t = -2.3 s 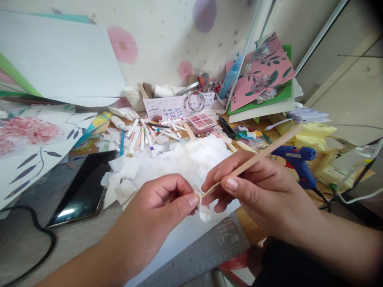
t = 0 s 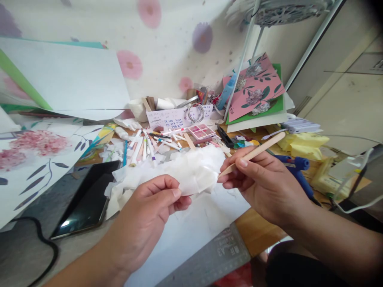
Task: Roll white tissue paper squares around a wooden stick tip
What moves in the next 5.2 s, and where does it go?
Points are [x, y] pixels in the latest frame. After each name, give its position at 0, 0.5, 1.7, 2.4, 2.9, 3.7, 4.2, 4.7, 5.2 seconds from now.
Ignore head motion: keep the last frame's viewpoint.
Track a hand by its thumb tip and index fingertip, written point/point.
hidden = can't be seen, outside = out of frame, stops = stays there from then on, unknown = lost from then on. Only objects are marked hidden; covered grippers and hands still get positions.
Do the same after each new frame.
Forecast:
flat wooden stick: [252, 155] [255, 152] [238, 171] [244, 165] [249, 168] [253, 179] [253, 182] [257, 187] [259, 189]
small stack of white tissue squares: [207, 175] [209, 176] [193, 192] [202, 192] [195, 200] [194, 206] stops
left hand: [183, 189]/[179, 193] [175, 183]/[172, 188] [189, 191]/[184, 196] [176, 180]/[175, 170] [194, 200]/[188, 191] [191, 204]/[191, 211] [192, 197]/[191, 210] [192, 196]/[193, 211] [192, 198]/[193, 212]
right hand: [236, 158]/[238, 165] [239, 155]/[241, 162] [215, 182]/[212, 182] [221, 174]/[221, 179] [228, 180]/[224, 182] [223, 198]/[219, 201] [217, 202]/[215, 204] [214, 207]/[212, 209] [213, 209]/[210, 210]

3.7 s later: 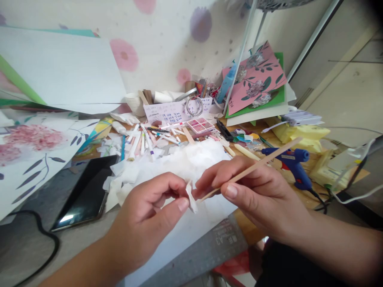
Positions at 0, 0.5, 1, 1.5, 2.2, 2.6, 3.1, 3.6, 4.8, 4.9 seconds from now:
flat wooden stick: [251, 168] [251, 171] [255, 177] [257, 179] [256, 180] [254, 182] [248, 173] [250, 176] [243, 159] [245, 157]
small stack of white tissue squares: [191, 197] [192, 196] [191, 198] [191, 198] [191, 194] [188, 192] [190, 193] [190, 193] [196, 185] [197, 183]
left hand: [189, 195]/[189, 203] [189, 189]/[188, 201] [190, 189]/[190, 202] [190, 190]/[191, 203] [197, 198]/[189, 204] [195, 196]/[190, 201] [191, 195]/[188, 204] [193, 195]/[187, 204] [187, 189]/[183, 196] [185, 188]/[181, 194]
right hand: [220, 188]/[215, 190] [215, 193]/[212, 194] [212, 197]/[209, 199] [210, 199]/[207, 201] [209, 197]/[207, 203] [207, 197]/[203, 200] [209, 188]/[205, 191] [207, 193]/[202, 195] [212, 173]/[211, 176] [215, 170]/[214, 175]

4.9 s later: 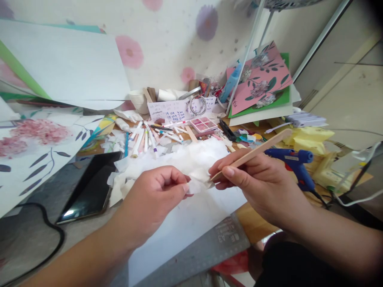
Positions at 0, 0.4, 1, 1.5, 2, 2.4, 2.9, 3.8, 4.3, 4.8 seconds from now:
flat wooden stick: [251, 155] [257, 149] [253, 155] [256, 158] [261, 161] [261, 164] [256, 170] [262, 167] stops
small stack of white tissue squares: [203, 180] [211, 171] [205, 180] [200, 184] [202, 187] [202, 188] [201, 193] stops
single white tissue square: [193, 187] [187, 175] hidden hidden hidden hidden hidden hidden hidden hidden
left hand: [189, 185]/[185, 191] [178, 179]/[174, 185] [180, 173]/[183, 169] [188, 187]/[186, 186] [189, 189]/[194, 192] [200, 200]/[196, 194] [195, 188]/[195, 203] [193, 197]/[196, 205] [191, 199]/[196, 208] [192, 200]/[197, 209]
right hand: [220, 168]/[219, 173] [228, 158]/[229, 166] [226, 165]/[223, 172] [223, 173]/[223, 177] [230, 178]/[226, 177] [225, 183]/[221, 181] [216, 192]/[214, 191] [224, 188]/[220, 185] [223, 188]/[219, 187] [221, 187]/[220, 188]

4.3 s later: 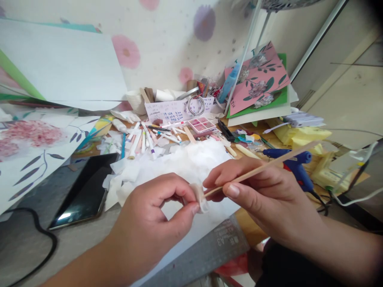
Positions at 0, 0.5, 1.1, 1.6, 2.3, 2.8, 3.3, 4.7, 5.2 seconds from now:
flat wooden stick: [261, 168] [261, 170] [262, 171] [262, 172] [262, 172] [260, 179] [259, 173] [259, 174] [257, 165]
left hand: [189, 202]/[194, 211] [190, 203]/[194, 213] [191, 203]/[196, 213] [192, 202]/[197, 214] [194, 198]/[198, 212] [192, 198]/[193, 210] [194, 195]/[193, 208] [191, 195]/[191, 208] [187, 193]/[187, 204]
right hand: [221, 191]/[217, 190] [219, 190]/[218, 191] [220, 194]/[218, 196] [217, 194]/[217, 198] [216, 193]/[215, 197] [213, 195]/[211, 202] [216, 192]/[214, 194] [215, 192]/[212, 195] [218, 183]/[216, 188]

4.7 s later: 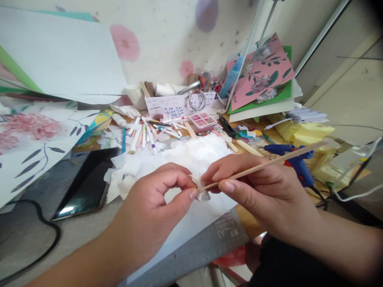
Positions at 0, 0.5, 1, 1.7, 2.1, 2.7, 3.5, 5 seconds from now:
flat wooden stick: [262, 166] [261, 157] [262, 145] [240, 166] [232, 168] [236, 162] [252, 161] [251, 173]
small stack of white tissue squares: [200, 189] [201, 185] [213, 174] [217, 196] [206, 201] stops
single white tissue square: hidden hidden [193, 177] [204, 201] [198, 193] [195, 188] [200, 192] [197, 192]
left hand: [192, 188]/[192, 201] [188, 187]/[188, 197] [183, 178]/[182, 187] [194, 201]/[191, 208] [191, 189]/[188, 198] [191, 185]/[187, 192] [195, 184]/[193, 196] [195, 186]/[194, 195]
right hand: [217, 185]/[214, 187] [220, 175]/[218, 180] [233, 155]/[232, 163] [223, 184]/[224, 188] [215, 187]/[216, 190] [217, 182]/[217, 184] [218, 181]/[218, 183] [211, 193]/[209, 198]

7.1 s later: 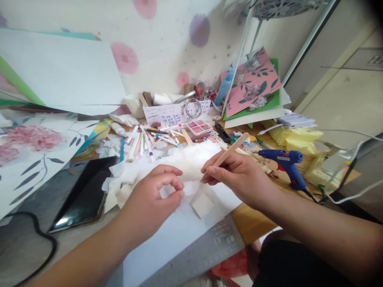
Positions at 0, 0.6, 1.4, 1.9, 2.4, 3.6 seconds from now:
flat wooden stick: [225, 157] [224, 142] [231, 178] [230, 193] [222, 195] [221, 155]
small stack of white tissue squares: [202, 205] [202, 205] [202, 205] [202, 205] [201, 211] [189, 195]
single white tissue square: [193, 186] [205, 165] hidden hidden hidden hidden
left hand: [181, 188]/[180, 197] [167, 180]/[167, 187] [202, 216]/[202, 209] [201, 219]/[201, 210] [200, 219]/[200, 211] [200, 196]/[196, 194]
right hand: [204, 168]/[205, 174] [210, 151]/[210, 155] [218, 192]/[217, 197] [212, 206]/[213, 212] [210, 210]/[211, 218] [202, 167]/[204, 169]

